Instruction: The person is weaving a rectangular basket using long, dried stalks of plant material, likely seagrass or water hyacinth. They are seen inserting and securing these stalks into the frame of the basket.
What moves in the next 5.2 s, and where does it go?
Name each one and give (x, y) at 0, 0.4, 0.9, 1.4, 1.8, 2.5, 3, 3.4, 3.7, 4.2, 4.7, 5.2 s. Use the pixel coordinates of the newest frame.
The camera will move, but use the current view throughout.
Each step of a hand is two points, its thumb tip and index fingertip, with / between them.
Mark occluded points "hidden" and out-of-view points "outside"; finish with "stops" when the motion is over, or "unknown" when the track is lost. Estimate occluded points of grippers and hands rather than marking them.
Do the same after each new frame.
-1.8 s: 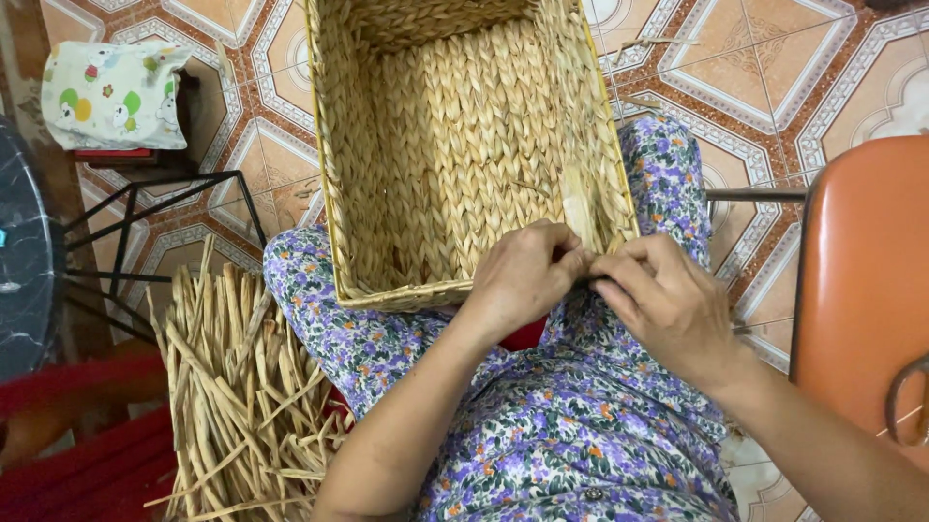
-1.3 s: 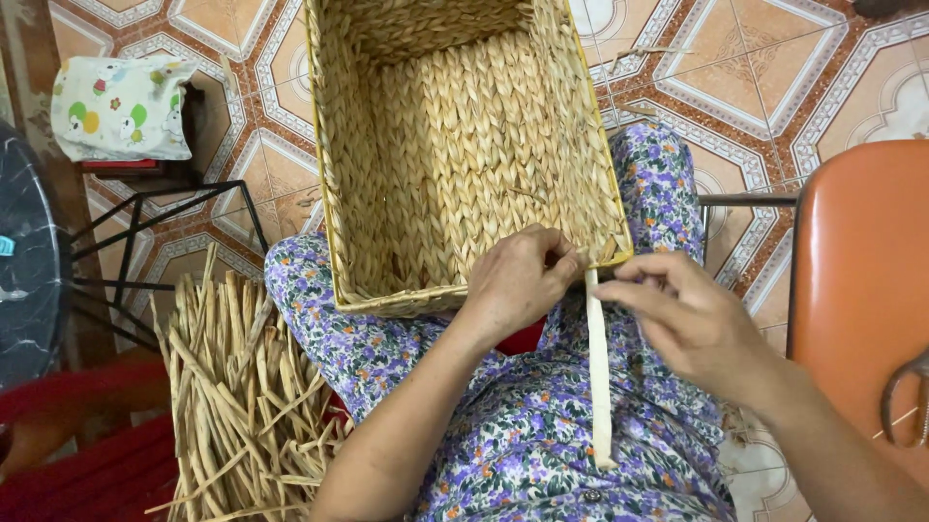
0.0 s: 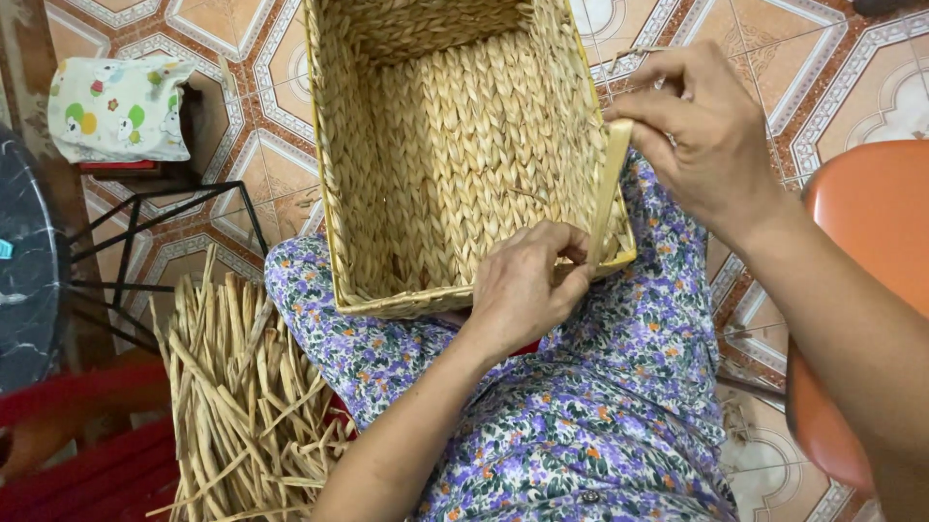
flat dried stalk strip: (615, 152) (621, 220) (615, 230) (603, 223) (598, 220) (598, 224) (623, 360) (727, 335) (692, 375) (573, 181) (617, 152) (621, 220)
left hand: (589, 265)/(577, 256) (594, 279)/(583, 258) (599, 276)/(579, 259) (602, 266)/(585, 262) (598, 258)/(580, 265) (601, 257)/(581, 269) (600, 256)/(578, 270) (598, 285)/(598, 267) (600, 280)/(602, 266) (597, 270)/(587, 261) (597, 258)/(583, 253) (603, 276)/(593, 255)
right hand: (615, 132)/(610, 124) (593, 229)/(588, 227) (585, 267)/(598, 261) (621, 265)/(621, 262) (648, 264)/(652, 261) (612, 293)/(609, 288) (619, 328)/(605, 303) (691, 325)/(683, 311) (662, 371)/(658, 344) (564, 166)/(562, 139) (624, 115)/(619, 107) (622, 230)/(611, 227)

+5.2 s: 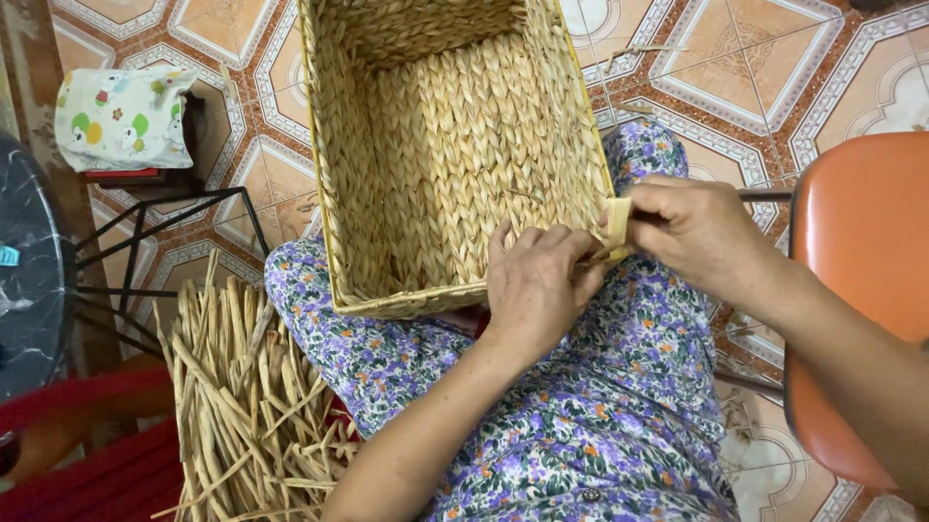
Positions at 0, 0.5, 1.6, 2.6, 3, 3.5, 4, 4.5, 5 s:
flat dried stalk strip: (618, 218) (609, 225) (598, 230) (595, 323) (592, 343) (715, 331) (592, 163) (639, 213) (611, 250)
left hand: (600, 274)/(590, 253) (597, 270)/(580, 255) (593, 262)/(584, 265) (595, 253)/(580, 263) (591, 252)/(576, 266) (603, 282)/(604, 264) (597, 256)/(581, 253) (600, 278)/(594, 258) (598, 277)/(585, 255)
right hand: (619, 228)/(609, 225) (603, 246)/(616, 243) (626, 274)/(630, 262) (611, 307)/(596, 294) (611, 310)/(606, 300) (684, 326)/(670, 319) (606, 163)/(591, 142) (625, 214)/(609, 202) (619, 245)/(604, 246)

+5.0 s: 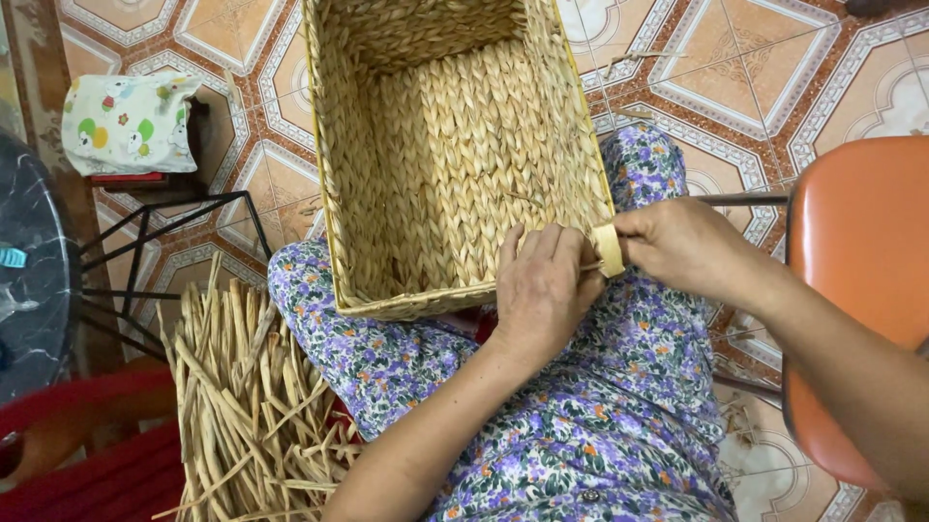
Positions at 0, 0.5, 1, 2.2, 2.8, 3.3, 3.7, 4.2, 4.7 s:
flat dried stalk strip: (608, 248) (601, 223) (600, 237) (709, 263) (655, 186) (639, 225) (631, 247) (632, 253) (630, 257)
left hand: (596, 275)/(581, 254) (604, 263)/(585, 254) (610, 253)/(589, 263) (605, 271)/(605, 260) (622, 265)/(609, 252) (601, 261)/(594, 250) (611, 260)/(597, 249) (611, 265)/(601, 254) (607, 261)/(605, 257)
right hand: (616, 243)/(601, 245) (614, 250)/(622, 255) (619, 274)/(631, 265) (662, 260)/(657, 251) (654, 168)/(637, 150) (623, 223)/(607, 210) (614, 249)/(625, 262) (633, 251)/(631, 253) (667, 274)/(658, 261)

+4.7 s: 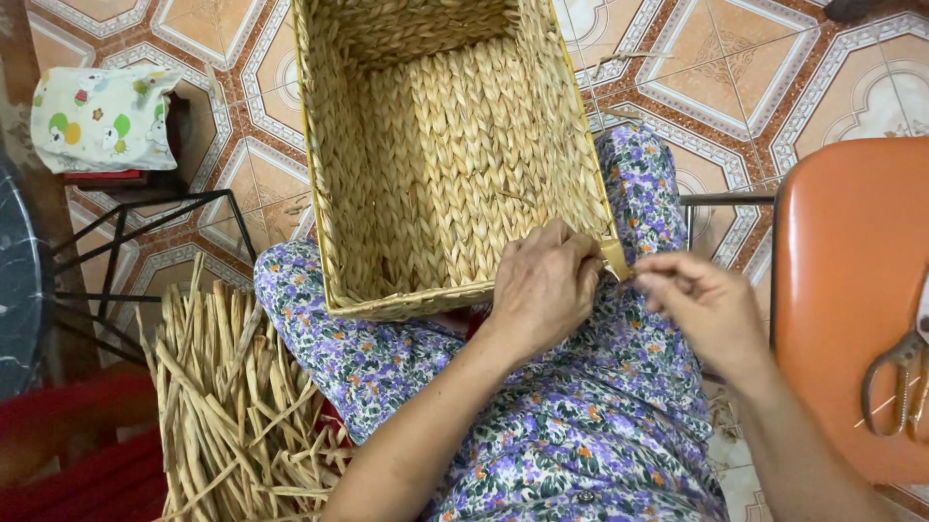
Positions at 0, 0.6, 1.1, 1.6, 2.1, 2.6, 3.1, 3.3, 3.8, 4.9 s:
woven rectangular basket: (444, 152) (441, 150) (442, 150) (443, 154) (447, 139) (426, 140) (455, 156) (450, 137) (418, 108) (375, 177)
flat dried stalk strip: (615, 258) (608, 262) (634, 290) (606, 307) (671, 263) (603, 204) (426, 227) (365, 194) (207, 230) (215, 225)
left hand: (594, 262)/(591, 258) (599, 287)/(581, 255) (606, 269)/(590, 262) (591, 277)/(591, 262) (628, 267)/(610, 253) (596, 252)/(578, 263) (477, 252)/(468, 259) (380, 255)/(372, 256) (261, 264)/(277, 254) (253, 272)/(250, 248)
right hand: (651, 275)/(642, 262) (617, 277)/(618, 276) (660, 308)/(650, 281) (607, 294)/(612, 292) (660, 224)/(647, 250) (542, 17)/(549, 22) outside outside (594, 174)/(625, 105) (355, 215)/(303, 194)

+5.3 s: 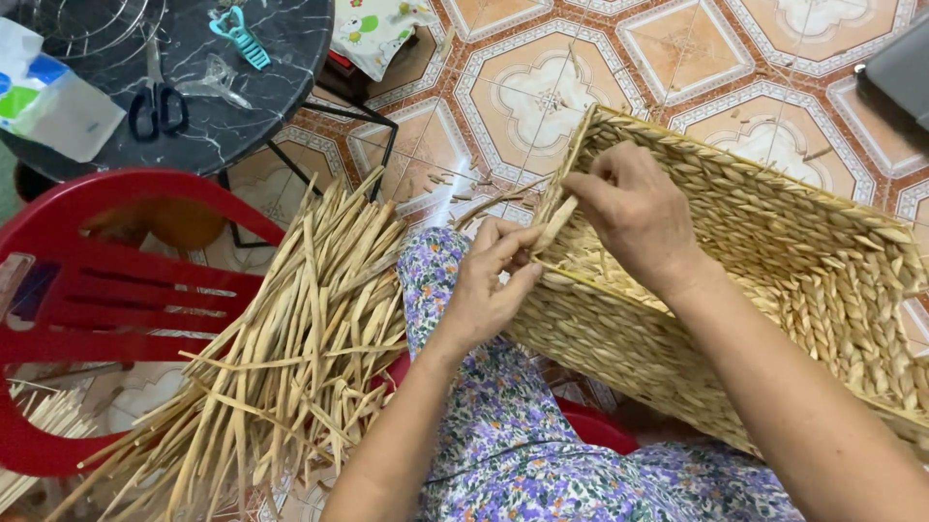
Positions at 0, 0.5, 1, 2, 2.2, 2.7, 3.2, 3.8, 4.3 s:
flat dried stalk strip: (557, 222) (564, 227) (556, 224) (561, 227) (558, 234) (566, 244) (545, 297) (607, 203) (585, 233)
left hand: (538, 265)/(544, 231) (547, 262)/(544, 235) (559, 260)/(543, 234) (535, 258)/(535, 233) (534, 248)/(539, 237) (546, 247)/(540, 243) (545, 249)/(544, 238) (569, 244)/(560, 246) (565, 261)/(563, 241)
right hand: (577, 198)/(570, 185) (588, 224)/(575, 215) (567, 234)/(560, 225) (574, 231)/(567, 225) (566, 241)/(561, 241) (560, 277)/(573, 261) (531, 370)/(541, 362) (626, 220)/(606, 188) (597, 221)/(583, 211)

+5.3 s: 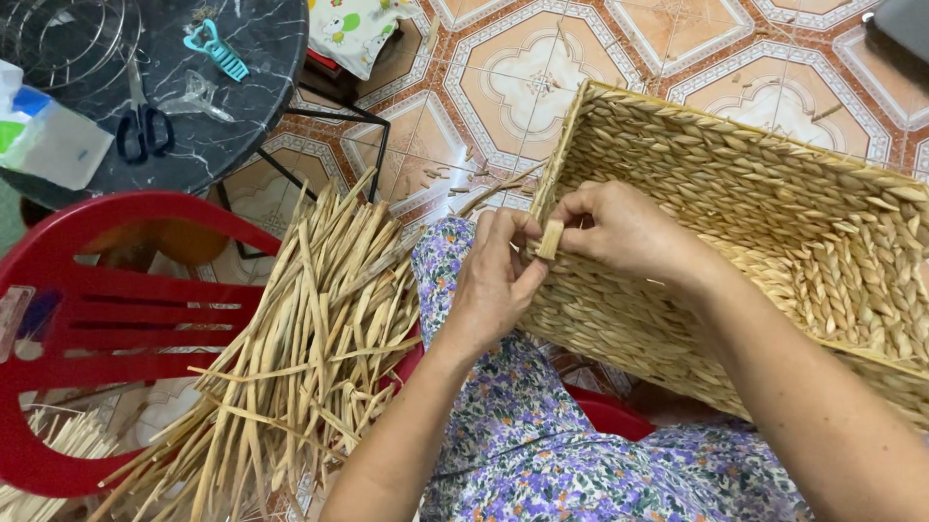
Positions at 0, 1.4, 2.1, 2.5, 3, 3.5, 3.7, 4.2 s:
flat dried stalk strip: (550, 239) (541, 293) (593, 256) (573, 214) (569, 231) (560, 245) (559, 243) (573, 236)
left hand: (545, 261)/(531, 228) (552, 239)/(541, 241) (554, 255)/(570, 247) (563, 243)/(562, 244) (556, 244)/(560, 246) (564, 274)/(553, 242) (559, 271)/(548, 240) (564, 251)/(558, 244)
right hand: (555, 238)/(558, 229) (555, 361)/(550, 345) (603, 262)/(601, 249) (598, 192)/(591, 158) (592, 231)/(586, 228) (577, 252)/(583, 254) (575, 251)/(577, 257) (590, 256)/(594, 235)

